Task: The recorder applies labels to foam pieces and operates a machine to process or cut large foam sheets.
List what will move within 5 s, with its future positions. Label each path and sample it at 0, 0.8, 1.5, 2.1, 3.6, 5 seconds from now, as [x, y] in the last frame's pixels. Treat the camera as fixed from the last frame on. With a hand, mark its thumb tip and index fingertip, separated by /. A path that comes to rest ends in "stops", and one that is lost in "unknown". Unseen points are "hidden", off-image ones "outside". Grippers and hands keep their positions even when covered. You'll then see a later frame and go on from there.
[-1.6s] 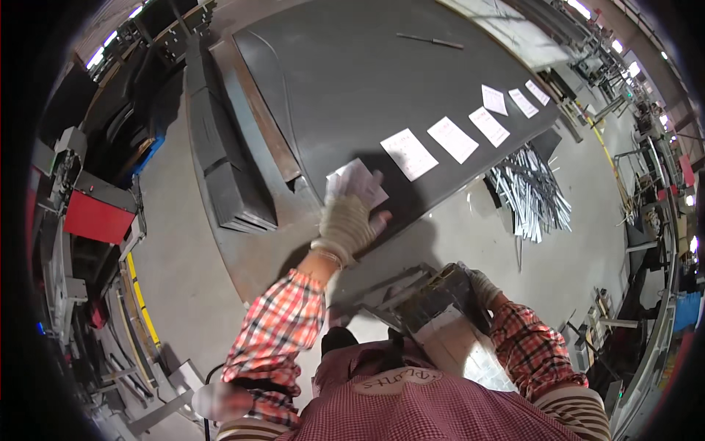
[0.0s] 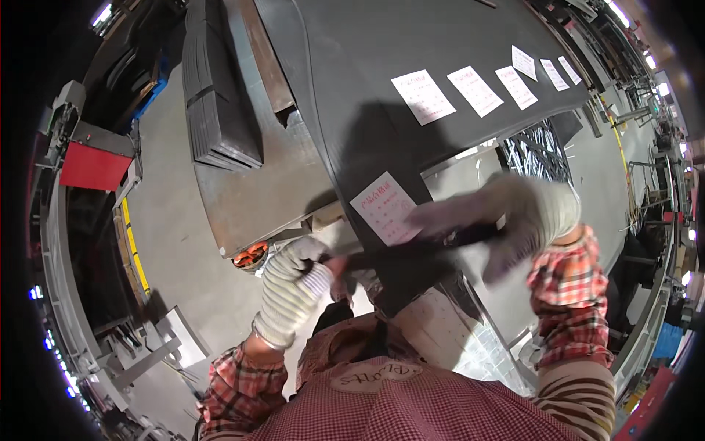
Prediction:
bundle of dark foam strips: [358, 154] [359, 163] [366, 161] [369, 174] [394, 174] [386, 185]
roll of black tape: [479, 232] [392, 219] [451, 203] [403, 212] [461, 211] [437, 200]
white label with red writing: [388, 209] [394, 195] [397, 214] hidden [459, 322] [444, 312]
left hand: [347, 263]/[341, 265] [385, 235]/[390, 221] [374, 195]/[356, 187] [336, 165]/[331, 186] [376, 237]/[375, 231] [362, 220]/[359, 232]
right hand: [464, 260]/[417, 212] [380, 251]/[416, 189] [448, 201]/[442, 198] [360, 265]/[367, 212] [455, 205]/[447, 195] [442, 219]/[436, 206]

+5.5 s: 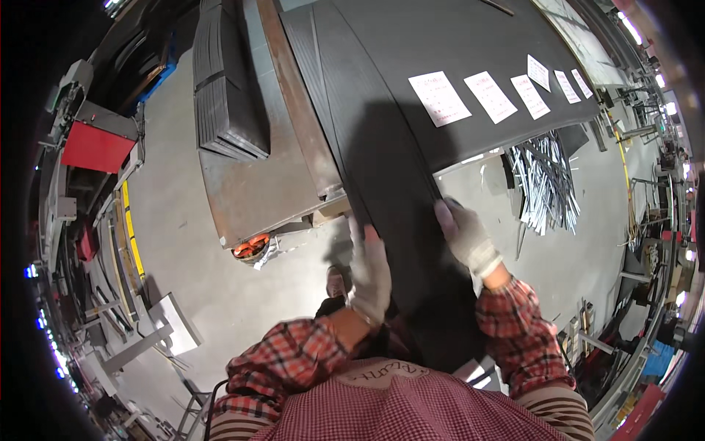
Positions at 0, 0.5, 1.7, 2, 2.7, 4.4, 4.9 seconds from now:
bundle of dark foam strips: [393, 198] [394, 198] [392, 204] [399, 193] [395, 175] [414, 242] [416, 261]
roll of black tape: [451, 207] hidden hidden hidden [427, 208] hidden hidden
left hand: [379, 231]/[363, 213] [356, 214]/[365, 207] [360, 225]/[369, 217] [366, 224]/[391, 218] [419, 210]/[407, 194] [370, 220]/[369, 208] [347, 222]/[352, 230]
right hand: [445, 204]/[443, 206] [443, 207]/[442, 215] [433, 199]/[412, 203] [443, 201]/[428, 194] [432, 216]/[461, 154] [444, 197]/[446, 197] [442, 207]/[445, 199]

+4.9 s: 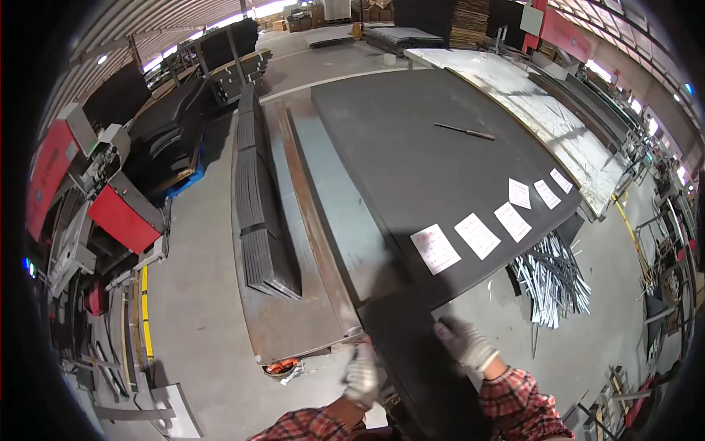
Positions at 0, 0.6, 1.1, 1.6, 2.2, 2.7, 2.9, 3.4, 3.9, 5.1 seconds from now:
bundle of dark foam strips: [424, 375] [436, 376] [426, 411] [438, 390] [438, 390] [428, 409] [445, 417] [328, 299] [300, 205] [300, 205]
bundle of dark foam strips: hidden hidden hidden hidden hidden hidden hidden hidden [375, 175] [400, 234]
roll of black tape: hidden [452, 320] [369, 360] [417, 336] [479, 343] [496, 407] [520, 432] [466, 350] hidden hidden
white label with red writing: [435, 248] [435, 248] [435, 248] [435, 248] [435, 248] [435, 248] [435, 248] [435, 248] [421, 239] [431, 282]
rusty square metal tube: [314, 226] [314, 226] [314, 226] [314, 226] [330, 196] [357, 202] stops
left hand: [364, 347]/[369, 354] [374, 354]/[373, 355] [357, 354]/[369, 359] [420, 345]/[408, 325] [350, 255]/[333, 233] [446, 380]/[465, 365] [403, 384]/[434, 362] [318, 291]/[339, 273] [429, 264]/[422, 229] [426, 326]/[417, 318]
right hand: [441, 330]/[444, 323] [444, 323]/[444, 323] [391, 367]/[422, 312] [431, 340]/[428, 304] [487, 328]/[473, 333] outside/[475, 411] outside/[499, 439] [450, 353]/[457, 342] [487, 325]/[481, 329] [477, 309]/[479, 311]

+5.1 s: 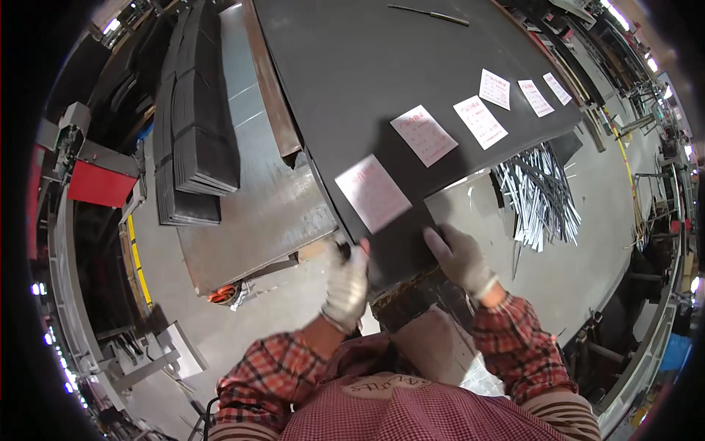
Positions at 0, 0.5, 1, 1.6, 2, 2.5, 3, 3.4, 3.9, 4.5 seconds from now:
bundle of dark foam strips: [336, 132] [352, 163] [352, 163] [352, 163] [376, 156] [380, 206] [372, 197] [377, 171] [377, 171] [385, 222]
roll of black tape: hidden [473, 254] [438, 218] [422, 236] [452, 238] [493, 240] [424, 248] [425, 252] [422, 254] [461, 271]
white label with red writing: [372, 193] [387, 220] [387, 220] [387, 220] [401, 212] [437, 304] [447, 297] [455, 296] [453, 290] [447, 348]
rusty square metal tube: [272, 88] [272, 88] [272, 88] [272, 88] [272, 88] [272, 88] [272, 88] [272, 88] [279, 83] [282, 110]
thin foam offcut strip: hidden hidden hidden hidden hidden hidden [320, 162] [249, 112] hidden hidden
left hand: [364, 250]/[356, 238] [343, 289]/[336, 287] [361, 259]/[378, 250] [414, 246]/[401, 232] [422, 250]/[406, 219] [356, 254]/[350, 247] [340, 213]/[333, 209] [216, 64]/[240, 60] [296, 95]/[282, 71] [391, 287]/[362, 268]
right hand: [430, 234]/[438, 234] [470, 289]/[427, 249] [442, 215]/[433, 212] [403, 259]/[409, 192] [447, 242]/[450, 236] [441, 296]/[463, 254] [385, 285]/[395, 246] [386, 287]/[398, 252] [379, 286]/[393, 252] [455, 270]/[458, 267]

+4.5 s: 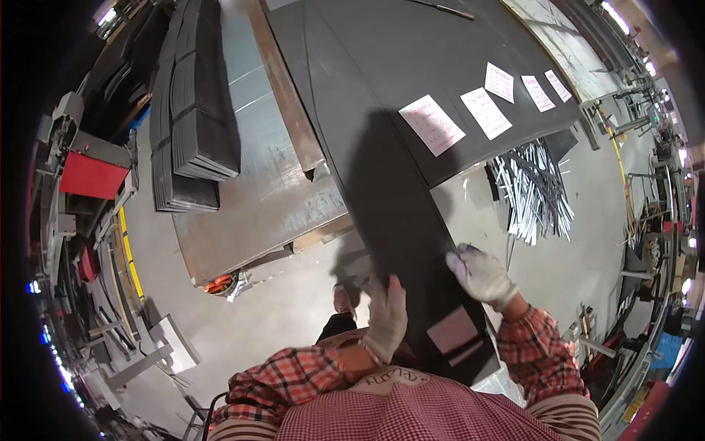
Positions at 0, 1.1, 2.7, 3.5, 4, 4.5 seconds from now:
bundle of dark foam strips: [391, 209] [385, 194] [371, 188] [407, 193] [404, 229] [404, 229]
roll of black tape: [463, 260] [406, 226] hidden hidden [374, 330] [310, 344]
white label with red writing: [455, 334] [462, 357] hidden [464, 363] hidden hidden
rusty square metal tube: [286, 97] [288, 103] [303, 98] stops
left hand: [393, 277]/[364, 257] [313, 173]/[285, 145] [365, 228]/[371, 213] [451, 235]/[428, 191] [366, 343]/[380, 324] [293, 360]/[297, 354]
right hand: [457, 259]/[459, 256] [382, 272]/[379, 232] [402, 249]/[420, 190] [467, 228]/[468, 225] [393, 347]/[386, 305] [316, 343]/[323, 343]

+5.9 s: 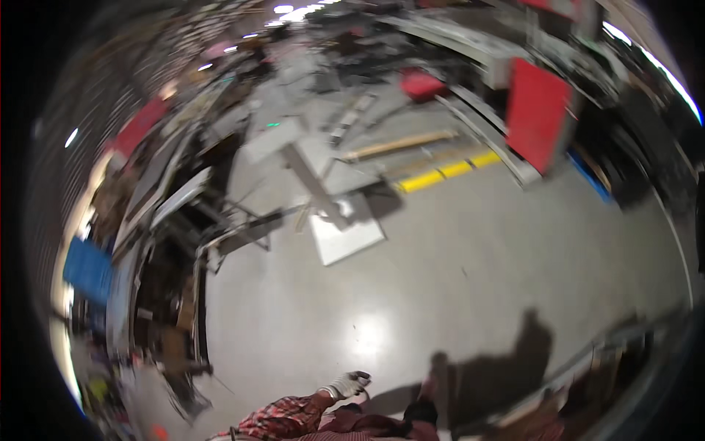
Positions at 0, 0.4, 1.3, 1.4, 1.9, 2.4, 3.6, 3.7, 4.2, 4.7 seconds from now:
foil-topped metal trestle: [184, 196] [184, 196] [184, 196] [184, 196] [187, 217] [180, 268] [155, 238] [155, 238] [155, 238] hidden
long brown metal bar: hidden hidden [127, 239] [127, 239] [127, 239] [127, 239] [134, 210] [139, 202] [166, 156] [204, 101]
left hand: [368, 381]/[370, 378] [304, 383]/[307, 383] [228, 235]/[236, 240] [216, 221]/[222, 224] [218, 216]/[224, 216] [177, 301]/[189, 312] [154, 225]/[157, 229] [152, 218]/[158, 221] [170, 166]/[174, 167] [210, 103]/[214, 103]
right hand: [559, 381]/[553, 378] [404, 330]/[400, 335] [323, 250]/[328, 251] [288, 230]/[290, 235] [272, 208]/[274, 211] [220, 184]/[227, 183] [162, 213]/[161, 214] [169, 202]/[167, 203] [229, 145]/[230, 147] [241, 132]/[245, 129]

